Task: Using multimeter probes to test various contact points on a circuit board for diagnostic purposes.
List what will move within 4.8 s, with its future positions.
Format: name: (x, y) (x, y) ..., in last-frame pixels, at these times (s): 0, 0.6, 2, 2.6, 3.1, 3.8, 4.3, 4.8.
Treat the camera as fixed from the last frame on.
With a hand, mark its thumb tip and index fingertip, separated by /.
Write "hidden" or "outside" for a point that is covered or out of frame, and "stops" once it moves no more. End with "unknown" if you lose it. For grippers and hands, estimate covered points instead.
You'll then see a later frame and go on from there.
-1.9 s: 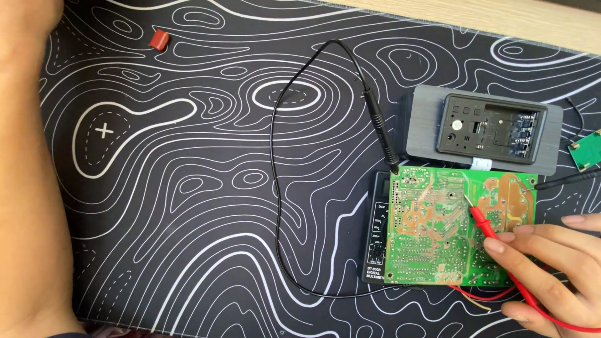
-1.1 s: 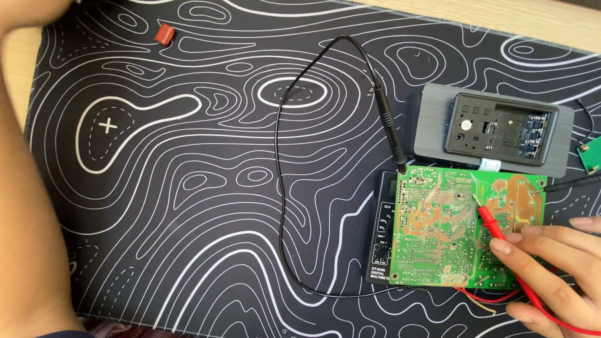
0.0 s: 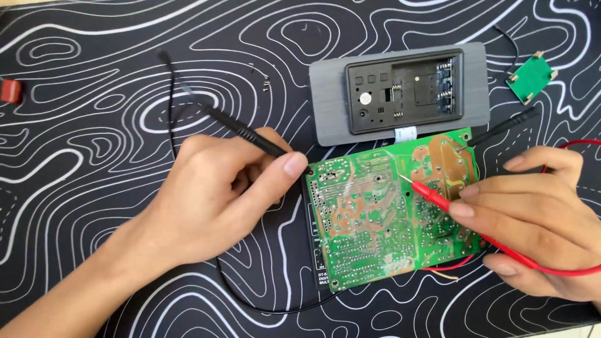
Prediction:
red multimeter probe: (462, 218) (448, 219) (474, 232) (544, 221) (550, 221) (550, 224) (510, 231) (415, 229)
black multimeter probe: (252, 136) (250, 137) (242, 122) (219, 138) (215, 139) (222, 138) (241, 124) (276, 115)
left hand: (295, 163)/(256, 199) (304, 173)/(280, 190) (298, 151)/(301, 158) (288, 156)/(295, 163) (287, 158)/(293, 166) (290, 157)/(294, 174) (302, 153)/(285, 195) (307, 158)/(270, 190)
right hand: (494, 258)/(457, 209) (479, 255)/(449, 217) (537, 283)/(467, 218) outside/(562, 219) outside/(566, 223) outside/(538, 229) (538, 264)/(482, 222) (449, 277)/(414, 227)

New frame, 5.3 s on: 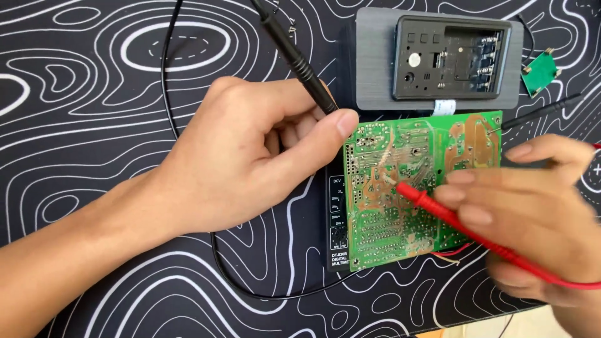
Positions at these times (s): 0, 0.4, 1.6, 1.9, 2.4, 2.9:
red multimeter probe: (449, 218) (410, 194) (451, 191) (462, 190) (486, 193) (513, 192)
black multimeter probe: (302, 69) (294, 66) (301, 65) (292, 72) (290, 85) (270, 90)
left hand: (349, 121)/(286, 159) (343, 117)/(289, 154) (348, 116)/(336, 142) (347, 122)/(307, 161) (350, 129)/(287, 175) (338, 130)/(326, 160)
right hand: (511, 261)/(467, 211) (400, 213)/(409, 198) unknown

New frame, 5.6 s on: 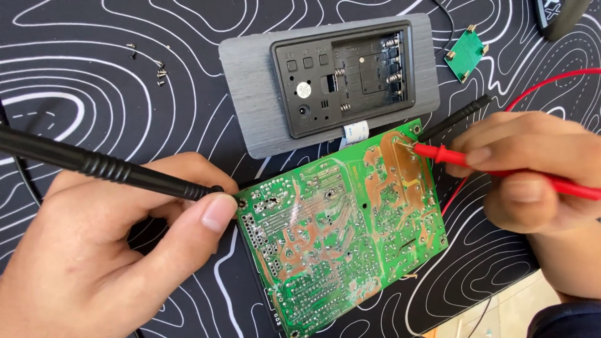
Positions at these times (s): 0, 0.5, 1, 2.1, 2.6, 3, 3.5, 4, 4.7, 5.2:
red multimeter probe: (493, 168) (495, 196) (476, 186) (471, 214) (462, 257) (457, 260) (409, 251) (410, 251) (396, 249) (394, 247)
right hand: (517, 162)/(482, 161) (514, 205)/(479, 191) (504, 209)/(461, 189) (501, 243)/(451, 213) (452, 271)/(424, 245) (459, 279)/(426, 250) (409, 272)/(386, 240) (414, 274)/(386, 244) (400, 281)/(370, 239) (393, 283)/(370, 239)

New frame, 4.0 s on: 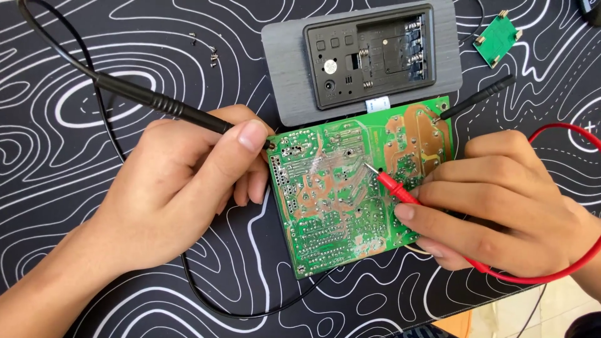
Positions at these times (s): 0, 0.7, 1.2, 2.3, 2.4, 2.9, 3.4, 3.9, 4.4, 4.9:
red multimeter probe: (427, 218) (414, 217) (413, 215) (401, 217) (389, 218) (419, 217) (421, 215) (406, 217) (421, 209) (415, 208)
black multimeter probe: (177, 109) (179, 110) (178, 110) (169, 120) (173, 129) stops
left hand: (258, 127)/(252, 208) (259, 128)/(252, 209) (260, 129)/(253, 208) (255, 132)/(246, 206) (256, 136)/(247, 204) (258, 137)/(253, 204) stops
right hand: (430, 239)/(405, 210) (416, 247)/(389, 206) (410, 249)/(390, 207) (403, 227)/(374, 201) (386, 228)/(367, 202) (430, 253)/(395, 205) (431, 244)/(398, 206) (411, 250)/(384, 206) (430, 220)/(395, 200) (421, 208)/(392, 190)

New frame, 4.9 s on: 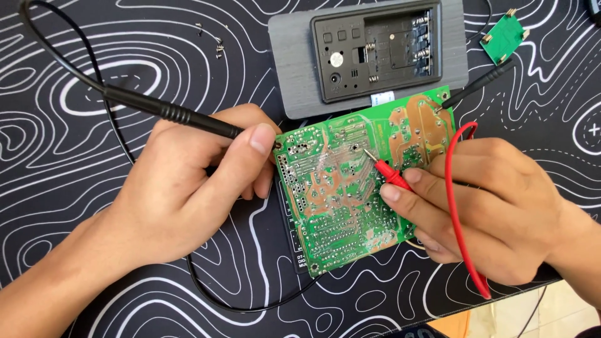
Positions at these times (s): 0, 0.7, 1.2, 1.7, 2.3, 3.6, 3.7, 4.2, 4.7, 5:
red multimeter probe: (418, 205) (410, 201) (467, 186) (515, 174) (444, 203) (426, 209) (425, 211) (429, 214) (425, 212) (491, 207)
right hand: (423, 205)/(395, 187) (416, 230)/(389, 194) unknown

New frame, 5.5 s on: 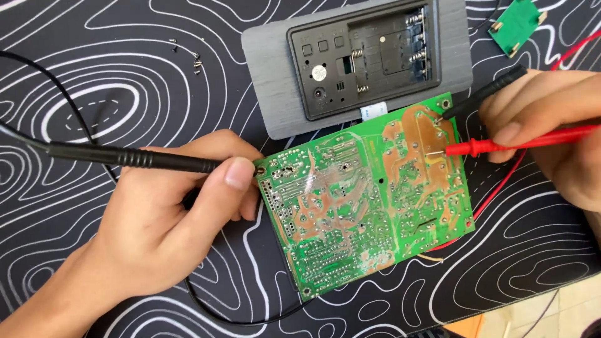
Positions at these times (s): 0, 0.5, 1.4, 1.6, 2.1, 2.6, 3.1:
red multimeter probe: (521, 142) (487, 158) (471, 189) (476, 189) (487, 169) (492, 194) (487, 210)
black multimeter probe: (146, 159) (144, 164) (143, 171) (144, 171) (145, 173) (149, 175) (148, 178)
left hand: (242, 166)/(259, 203) (237, 165)/(257, 190) (240, 171)/(258, 203) (241, 172)/(260, 200) (239, 172)/(257, 203) stops
right hand: (587, 134)/(505, 136) (496, 169)/(454, 138) (473, 207)/(442, 162) (476, 209)/(445, 160) (491, 191)/(457, 139) (501, 215)/(462, 167) (501, 228)/(459, 189)

